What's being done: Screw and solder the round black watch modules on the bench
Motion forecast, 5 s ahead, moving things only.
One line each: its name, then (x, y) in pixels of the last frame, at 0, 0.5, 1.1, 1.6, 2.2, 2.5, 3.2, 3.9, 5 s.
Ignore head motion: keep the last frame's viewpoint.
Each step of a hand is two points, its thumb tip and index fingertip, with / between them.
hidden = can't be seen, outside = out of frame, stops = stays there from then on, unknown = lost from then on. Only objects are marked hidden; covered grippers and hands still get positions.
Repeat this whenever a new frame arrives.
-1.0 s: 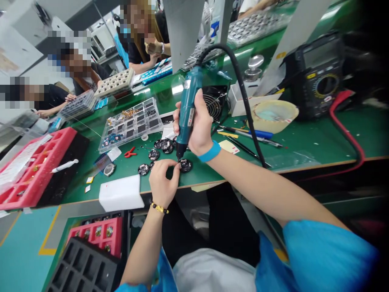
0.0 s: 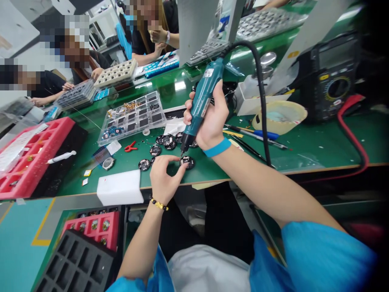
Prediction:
teal electric screwdriver: (202, 101) (201, 103) (213, 88) (189, 105) (177, 111) (175, 111) (201, 99) (198, 96) (175, 112)
left hand: (185, 162)/(180, 162) (178, 161)/(180, 163) (181, 162)/(183, 164) (185, 166)/(189, 167) (185, 167)/(188, 168) (182, 165)/(185, 168) (181, 163)/(182, 164) (181, 168)/(183, 171) (184, 171)/(187, 174)
right hand: (229, 70)/(195, 96) (232, 73)/(192, 97) (253, 67)/(197, 90) (200, 93)/(174, 104) (185, 107)/(169, 123) (182, 108)/(169, 125) (226, 73)/(185, 100) (223, 76)/(182, 104) (181, 107)/(170, 127)

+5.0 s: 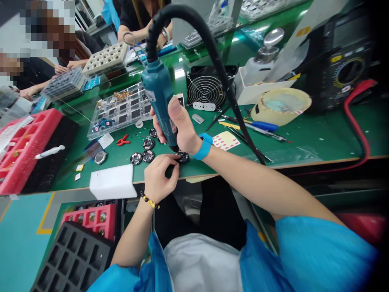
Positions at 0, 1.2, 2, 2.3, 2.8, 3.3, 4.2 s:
teal electric screwdriver: (162, 101) (187, 91) (176, 94) (169, 100) (166, 101) (157, 114) (183, 86)
right hand: (168, 95)/(157, 119) (216, 57)/(172, 94) (184, 81)/(164, 108) (174, 93)/(160, 114) (173, 97)/(156, 117) (168, 109)/(155, 127) (209, 63)/(163, 103)

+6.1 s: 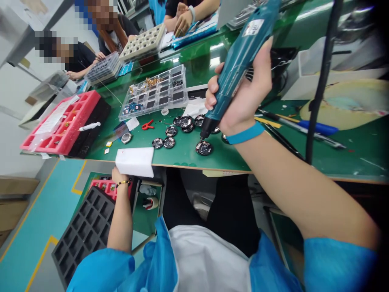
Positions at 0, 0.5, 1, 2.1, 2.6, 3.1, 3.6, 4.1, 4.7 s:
teal electric screwdriver: (237, 69) (245, 60) (265, 48) (260, 52) (252, 51) (223, 70) (214, 77) (208, 83) (246, 55)
round black watch module: (204, 148) (204, 148) (188, 141) hidden hidden hidden hidden hidden hidden
round black watch module: (187, 124) (187, 124) (187, 124) (188, 121) (203, 147) stops
left hand: (129, 164)/(125, 162) (172, 187)/(172, 188) (207, 166)/(206, 149) (186, 125)/(190, 112) (208, 151)/(200, 140) (207, 150)/(202, 146) stops
right hand: (270, 31)/(217, 72) (283, 20)/(225, 68) outside/(252, 53) (311, 4)/(240, 54) outside/(229, 57) (258, 28)/(204, 81) (236, 45)/(197, 87) (233, 64)/(192, 106) (290, 14)/(215, 72)

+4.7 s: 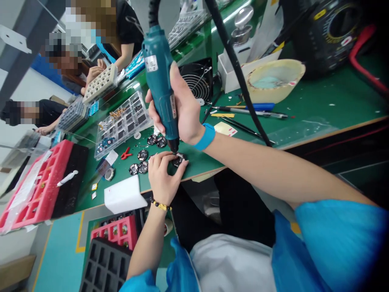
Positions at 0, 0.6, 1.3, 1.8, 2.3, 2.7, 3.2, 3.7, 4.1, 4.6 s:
teal electric screwdriver: (162, 88) (148, 106) (148, 106) (149, 105) (162, 94) (165, 85) (153, 99) (147, 107) (144, 110) (168, 81)
left hand: (183, 160)/(177, 159) (178, 160)/(177, 164) (178, 160)/(178, 163) (177, 160)/(178, 162) (174, 160)/(174, 164) (178, 169)/(178, 171) (181, 166)/(182, 168) (181, 166)/(183, 168) (181, 165)/(184, 167) (179, 160)/(181, 162)
right hand: (173, 56)/(148, 104) (154, 88)/(144, 120) (156, 88)/(144, 123) (160, 83)/(148, 122) (173, 63)/(149, 104) (177, 50)/(152, 98) (160, 71)/(147, 115) (153, 87)/(146, 125) (153, 90)/(149, 131) (179, 49)/(156, 99)

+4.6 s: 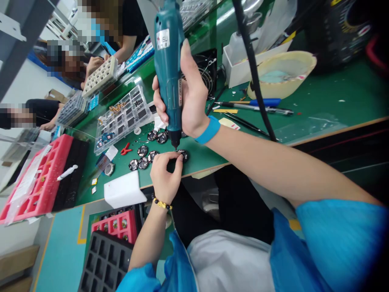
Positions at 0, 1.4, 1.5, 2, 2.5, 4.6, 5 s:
teal electric screwdriver: (171, 71) (153, 90) (153, 91) (146, 100) (164, 77) (179, 65) (169, 75)
round black watch module: (183, 156) (177, 153) (177, 152) (177, 153) (177, 153) (170, 158) (170, 158)
left hand: (180, 156)/(181, 158) (177, 157)/(180, 158) (177, 157)/(180, 158) (177, 157)/(180, 158) (177, 156)/(179, 158) (141, 200)/(140, 205) (196, 199)/(197, 181)
right hand: (183, 35)/(157, 91) (167, 67)/(149, 111) (164, 68)/(149, 111) (158, 83)/(153, 125) (172, 56)/(155, 102) (187, 36)/(166, 77) (178, 47)/(156, 88)

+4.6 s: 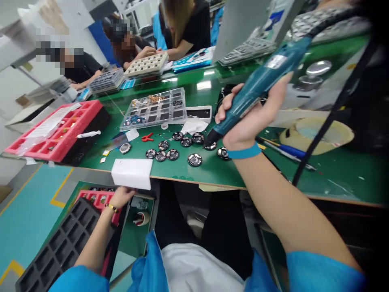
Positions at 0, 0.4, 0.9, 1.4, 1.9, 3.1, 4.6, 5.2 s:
teal electric screwdriver: (257, 89) (243, 93) (254, 88) (259, 86) (247, 90) (216, 103) (232, 99) (221, 104)
round black watch module: (194, 160) (194, 160) (185, 152) (187, 151) stops
round black watch module: (198, 138) (198, 138) (198, 138) (199, 137) (204, 160) stops
left hand: (140, 185)/(137, 190) (203, 205)/(210, 190) (192, 177)/(194, 158) (194, 141)/(197, 140) (202, 171)/(205, 165) (203, 166)/(204, 164) (203, 165)/(203, 167) (203, 165)/(203, 167)
right hand: (281, 71)/(236, 93) (270, 76)/(220, 97) (285, 70)/(230, 92) (291, 64)/(239, 85) (285, 66)/(227, 93) (241, 93)/(201, 117) (258, 82)/(214, 109) (246, 96)/(203, 116)

